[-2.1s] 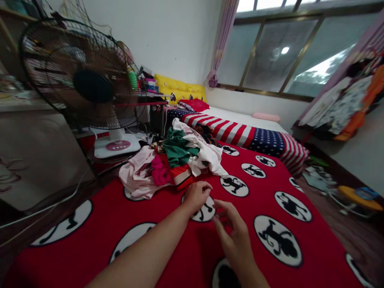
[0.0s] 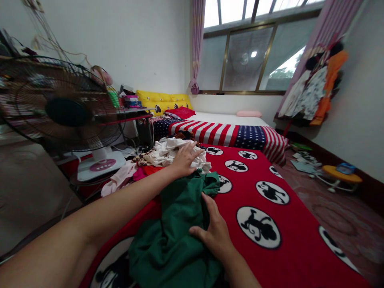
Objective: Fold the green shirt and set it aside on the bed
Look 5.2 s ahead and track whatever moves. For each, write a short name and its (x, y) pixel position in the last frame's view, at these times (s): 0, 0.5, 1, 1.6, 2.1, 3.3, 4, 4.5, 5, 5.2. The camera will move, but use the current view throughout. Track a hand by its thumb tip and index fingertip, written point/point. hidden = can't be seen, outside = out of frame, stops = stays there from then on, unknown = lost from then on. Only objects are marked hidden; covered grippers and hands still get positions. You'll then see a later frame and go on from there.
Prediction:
green shirt: (177, 228) (181, 223) (256, 220) (238, 211) (233, 209) (216, 204) (210, 238) (206, 242) (187, 248) (186, 250)
white garment: (177, 154) (189, 154) (183, 160) (179, 156) (174, 156) stops
left hand: (195, 168)/(203, 152) (177, 148)/(176, 143) (167, 155)/(169, 143) (189, 172)/(187, 172) (197, 171)/(198, 169) (187, 199)/(190, 193) outside (181, 212)/(185, 199) (136, 215)/(134, 212) (163, 197)/(166, 190)
right hand: (191, 227)/(203, 193) (201, 223)/(195, 221) (292, 205)/(286, 197) (263, 197)/(277, 193) (259, 198)/(274, 194) (265, 198)/(271, 193) (262, 195)/(263, 192) (247, 199)/(245, 196) (286, 202)/(279, 205) (280, 199)/(275, 198)

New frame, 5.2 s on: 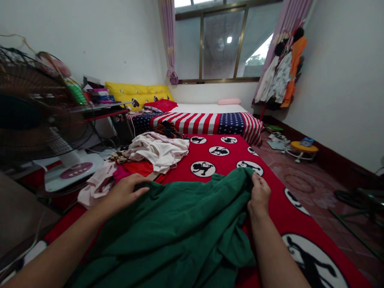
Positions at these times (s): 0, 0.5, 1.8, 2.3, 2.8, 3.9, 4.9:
green shirt: (177, 232) (174, 222) (172, 249) (185, 245) (204, 215) (179, 183) (181, 187)
left hand: (148, 190)/(151, 183) (119, 167)/(115, 161) unknown
right hand: (254, 172)/(251, 173) (253, 169)/(243, 168) (231, 209)/(229, 200) (351, 169)/(347, 153) unknown

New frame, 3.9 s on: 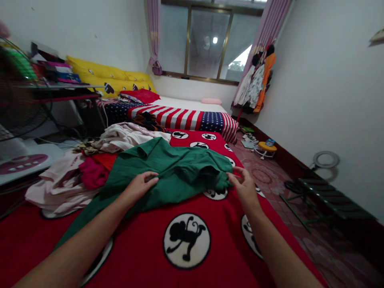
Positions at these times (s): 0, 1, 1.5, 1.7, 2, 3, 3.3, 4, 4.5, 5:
green shirt: (159, 174) (161, 177) (168, 199) (163, 197) (164, 211) (165, 198) (164, 198) (164, 201) (155, 195) (156, 199)
left hand: (161, 177)/(159, 175) (120, 221)/(136, 202) (60, 252)/(89, 233) (20, 241)/(53, 228) (66, 247)/(72, 240) (215, 203)/(207, 181) (215, 202)/(208, 180) (215, 203)/(211, 182) (216, 207)/(217, 194) outside
right hand: (228, 173)/(232, 168) (225, 184)/(219, 181) (274, 246)/(266, 233) (274, 253)/(268, 239) outside (242, 190)/(241, 188) (227, 161)/(231, 163) (230, 162)/(236, 160) (239, 205)/(249, 217) (254, 211)/(257, 211)

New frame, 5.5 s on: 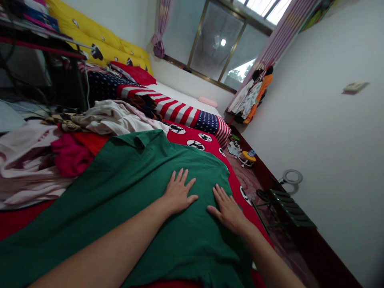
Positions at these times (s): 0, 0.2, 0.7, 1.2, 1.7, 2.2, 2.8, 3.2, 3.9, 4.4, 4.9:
green shirt: (150, 200) (150, 200) (157, 194) (170, 196) (161, 195) (160, 196) (163, 198) (163, 198) (159, 190) (152, 185) (150, 181)
left hand: (197, 196)/(195, 178) (198, 196)/(195, 179) (199, 197)/(196, 179) (168, 160)/(171, 152) (151, 141)/(153, 130) (133, 117)/(134, 113) (123, 148)/(115, 131) (119, 142)/(123, 133) (183, 166)/(180, 156) (184, 166)/(180, 156) unknown
right hand: (207, 203)/(210, 187) (194, 178)/(197, 171) (201, 162)/(194, 162) (199, 162)/(192, 164) (199, 162)/(191, 165) (198, 162)/(191, 165) (196, 164)/(191, 165) (195, 164)/(191, 165) (198, 163)/(193, 163) (212, 159)/(214, 154) (204, 186)/(200, 186)

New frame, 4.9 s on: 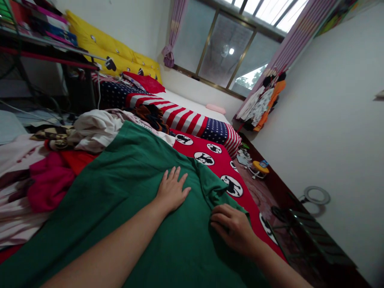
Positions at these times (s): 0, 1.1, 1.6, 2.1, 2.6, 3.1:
green shirt: (150, 208) (153, 205) (151, 205) (154, 206) (154, 205) (152, 218)
right hand: (216, 218)/(211, 218) (228, 164)/(230, 159) (218, 158)/(221, 153) (213, 157)/(216, 154) (206, 174)/(209, 165) (220, 192)/(223, 178)

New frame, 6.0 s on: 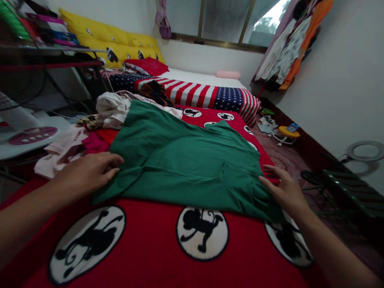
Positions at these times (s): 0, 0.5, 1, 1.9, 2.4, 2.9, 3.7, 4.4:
green shirt: (189, 164) (187, 161) (185, 160) (186, 160) (187, 160) (188, 161) (185, 160) (177, 155)
right hand: (259, 177)/(260, 168) (229, 176)/(230, 165) (237, 167)/(240, 166) (238, 170)/(237, 165) (237, 170)/(237, 165) (238, 170)/(237, 166) (238, 170)/(237, 165) (275, 171)/(274, 166)

